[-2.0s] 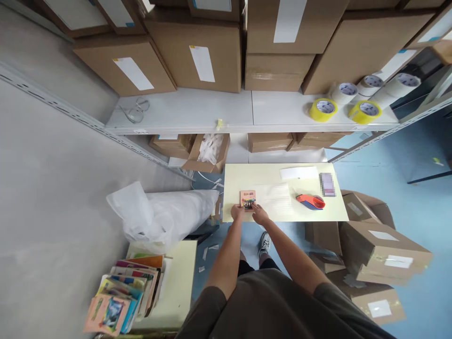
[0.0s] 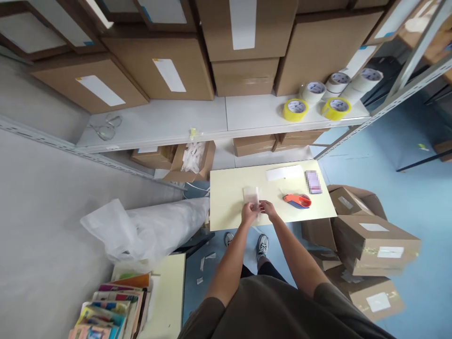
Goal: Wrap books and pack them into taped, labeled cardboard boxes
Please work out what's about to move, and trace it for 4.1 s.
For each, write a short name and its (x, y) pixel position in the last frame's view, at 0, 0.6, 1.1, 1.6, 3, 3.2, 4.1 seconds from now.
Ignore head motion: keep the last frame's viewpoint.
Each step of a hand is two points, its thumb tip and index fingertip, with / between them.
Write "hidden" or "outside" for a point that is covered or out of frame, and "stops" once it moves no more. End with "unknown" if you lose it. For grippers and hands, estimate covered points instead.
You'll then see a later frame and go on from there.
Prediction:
small pink book: (251, 202) (245, 201) (217, 185) (224, 187) stops
white foam wrapping sheet: (251, 200) (245, 199) (218, 183) (225, 186) stops
left hand: (258, 210)/(255, 205) (241, 206)/(242, 204) (212, 191)/(214, 186) unknown
right hand: (260, 203)/(257, 203) (254, 202)/(251, 204) (226, 184)/(223, 185) (222, 200)/(221, 194) outside outside outside

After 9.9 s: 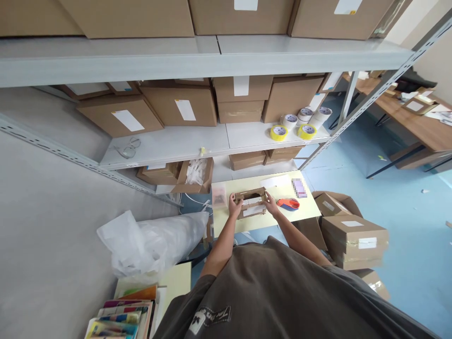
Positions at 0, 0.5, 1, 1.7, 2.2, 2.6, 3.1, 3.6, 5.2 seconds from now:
orange and blue tape dispenser: (288, 203) (288, 203) (288, 203) (288, 203) (288, 203) (288, 203) (285, 201) hidden (260, 197)
left hand: (243, 200)/(236, 194) (244, 196)/(241, 196) (241, 194)/(238, 189) (245, 201)/(241, 195) (247, 196)/(242, 191) (244, 195)/(242, 192) (244, 194)/(242, 192) (245, 194)/(241, 192) (252, 192)/(250, 194)
right hand: (263, 202)/(264, 192) (264, 206)/(269, 195) (265, 190)/(261, 190) unknown

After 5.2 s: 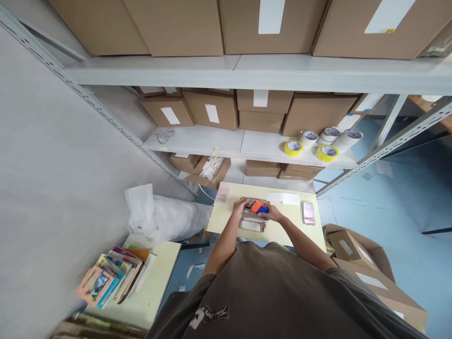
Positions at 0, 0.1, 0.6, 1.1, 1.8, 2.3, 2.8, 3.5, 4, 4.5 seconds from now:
orange and blue tape dispenser: (259, 208) (259, 207) (257, 205) (261, 206) (258, 206) (259, 206) (262, 206) (261, 209) (264, 210) (296, 216)
left hand: (249, 199)/(247, 201) (247, 199)/(246, 201) (240, 199)/(242, 199) (233, 199)/(234, 199) (237, 203)/(238, 206) (247, 215)/(248, 198) (245, 216)/(249, 199) (247, 204)/(244, 196) (244, 205)/(244, 204) (244, 204)/(245, 204)
right hand: (258, 215)/(261, 209) (258, 213)/(260, 209) (256, 208)/(261, 209) (260, 210)/(263, 205) (256, 210)/(259, 205) (257, 209)/(260, 205) (260, 209)/(265, 207) (260, 211)/(264, 206) (262, 212)/(267, 209) (298, 209)/(301, 206)

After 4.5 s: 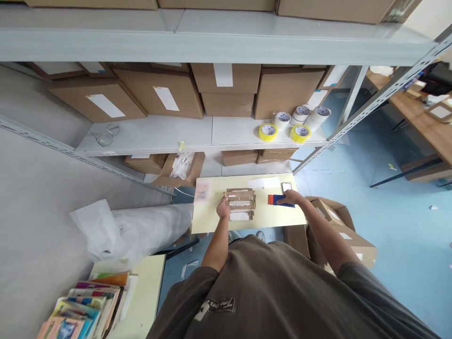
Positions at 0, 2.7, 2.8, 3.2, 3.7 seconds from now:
small cardboard box with white labels: (240, 203) (231, 197) (233, 200) (238, 190) (241, 195)
left hand: (226, 200)/(227, 198) (223, 202)/(221, 197) (225, 204)/(222, 198) (225, 201)/(222, 191) (234, 206)/(228, 196)
right hand: (279, 194)/(282, 189) (244, 204)/(249, 195) (244, 206)/(248, 197) (251, 201)/(253, 191) unknown

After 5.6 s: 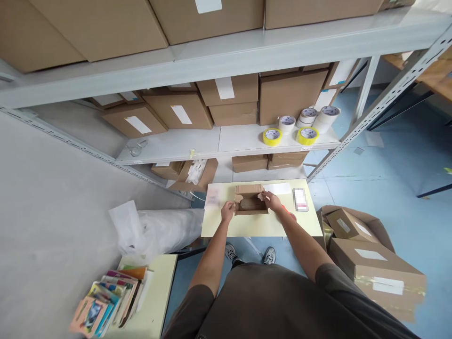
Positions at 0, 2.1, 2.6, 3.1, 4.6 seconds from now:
small pink book: (213, 197) (217, 188) (250, 192) (250, 204) hidden
white foam wrapping sheet: (213, 196) (218, 188) (249, 192) (250, 204) hidden
small cardboard box with white labels: (251, 201) (253, 203) (253, 203) (251, 202) (239, 206)
right hand: (265, 199)/(260, 193) (218, 195)/(221, 191) (256, 193)/(255, 187) (260, 196)/(259, 188) (248, 213)/(250, 206)

